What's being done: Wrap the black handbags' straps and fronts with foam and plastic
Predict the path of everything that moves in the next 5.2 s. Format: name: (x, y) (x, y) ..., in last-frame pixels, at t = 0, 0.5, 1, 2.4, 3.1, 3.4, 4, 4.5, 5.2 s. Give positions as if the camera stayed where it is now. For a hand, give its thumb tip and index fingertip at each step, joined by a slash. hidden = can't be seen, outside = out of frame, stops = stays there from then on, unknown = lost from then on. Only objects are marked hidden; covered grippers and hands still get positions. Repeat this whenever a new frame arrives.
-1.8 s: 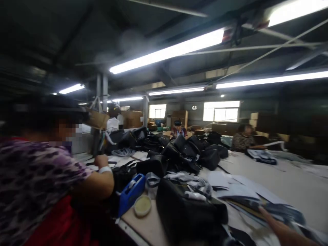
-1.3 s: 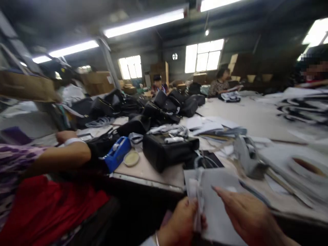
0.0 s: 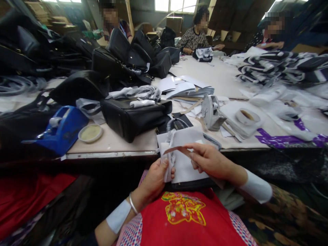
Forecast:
small tan cardboard strip: (183, 151) hidden hidden hidden hidden (179, 182) hidden hidden hidden
left hand: (169, 157)/(173, 161) (170, 158)/(174, 161) (172, 160)/(175, 160) (173, 166)/(173, 171) (172, 169)/(171, 169) (174, 168)/(173, 172) (172, 166)/(174, 171) (172, 165)/(172, 169) (173, 166)/(173, 166)
right hand: (189, 153)/(183, 149) (189, 162)/(180, 160) (174, 171)/(173, 167) (177, 163)/(175, 167) (167, 173)/(163, 166) (161, 163)/(162, 162) (171, 170)/(172, 168) (175, 166)/(175, 170) (167, 165)/(169, 171)

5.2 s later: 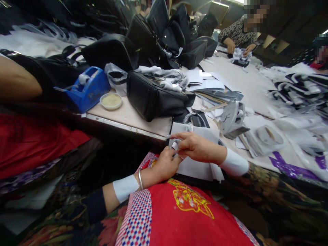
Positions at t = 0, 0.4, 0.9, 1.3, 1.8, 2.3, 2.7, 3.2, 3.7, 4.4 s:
plastic-wrapped black strap with foam-covered end: (177, 147) (174, 150) (177, 151) (177, 153) (177, 151) (176, 154) (176, 152) (180, 150) (181, 151) (180, 153)
left hand: (184, 155)/(183, 156) (185, 155)/(184, 152) (186, 157)/(186, 154) (187, 158)/(186, 156) (187, 158)/(185, 157) (185, 157)/(183, 158) (184, 156)/(184, 157) (184, 156)/(183, 161) (188, 163)/(186, 161) (187, 161)/(187, 155)
right hand: (180, 153)/(181, 158) (177, 149)/(175, 154) (178, 149)/(172, 149) (179, 149)/(179, 154) (176, 148)/(175, 152) (179, 151)/(180, 155) (179, 161)/(176, 157) (183, 160)/(179, 154) (183, 154)/(183, 156) (182, 150)/(180, 152)

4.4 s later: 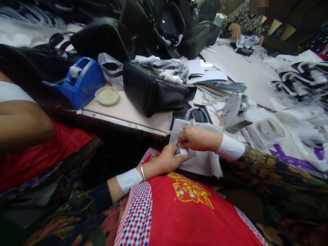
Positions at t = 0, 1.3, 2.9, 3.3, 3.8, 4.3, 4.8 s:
left hand: (189, 157)/(188, 150) (191, 157)/(185, 154) (185, 153)/(187, 154) (186, 154)/(187, 153) (185, 154)/(186, 153) (185, 153)/(185, 154) (188, 155)/(181, 158)

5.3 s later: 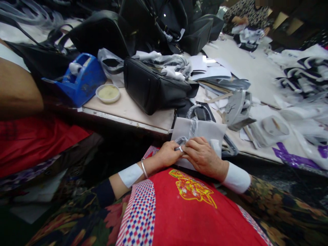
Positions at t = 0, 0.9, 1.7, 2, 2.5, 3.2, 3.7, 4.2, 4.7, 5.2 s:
plastic-wrapped black strap with foam-covered end: (180, 146) (188, 146) (187, 144) (187, 146) (188, 145) (187, 144) (188, 144) (188, 145) (185, 143) (185, 140)
left hand: (187, 152)/(180, 157) (187, 152)/(184, 157) (189, 150)/(188, 152) (190, 150)/(187, 155) (185, 152)/(185, 156) (184, 152)/(185, 155) (183, 152)/(185, 153) (184, 152)/(186, 153) (187, 149)/(185, 151) (189, 152)/(183, 147)
right hand: (183, 155)/(182, 152) (266, 118)/(270, 110) (250, 118)/(249, 121) (241, 126)/(243, 128) (189, 150)/(189, 158) (186, 148)/(189, 159) (186, 153)/(190, 161) (185, 154)/(189, 160) (187, 151)/(187, 154) (188, 151)/(185, 156)

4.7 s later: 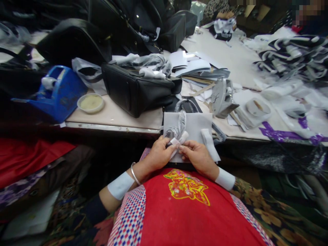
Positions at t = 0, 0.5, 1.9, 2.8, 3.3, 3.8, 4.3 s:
plastic-wrapped black strap with foam-covered end: (175, 139) (175, 136) (178, 138) (174, 140) (174, 143) (174, 145) (175, 147)
left hand: (178, 145)/(177, 147) (179, 147)/(174, 143) (179, 138)/(177, 140) (174, 143)/(172, 144) (173, 148)/(169, 139) (170, 148)/(166, 150) (173, 146)/(172, 149)
right hand: (178, 146)/(180, 149) (179, 147)/(176, 151) (186, 130)/(182, 127) (169, 125)/(176, 132) (180, 139)/(182, 138) (180, 151)/(181, 154) (181, 150)/(182, 154)

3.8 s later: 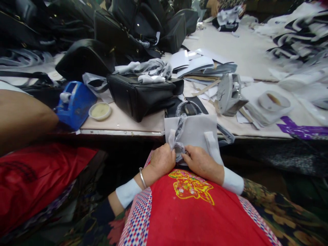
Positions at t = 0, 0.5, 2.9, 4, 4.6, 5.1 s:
black strap in clear plastic sleeve: (227, 135) (227, 135) (227, 135) (223, 107) (238, 96) (193, 104)
left hand: (174, 151)/(170, 152) (175, 148)/(175, 151) (178, 143)/(177, 141) (241, 124)/(240, 129) (217, 77)/(222, 84) (209, 98)/(209, 102)

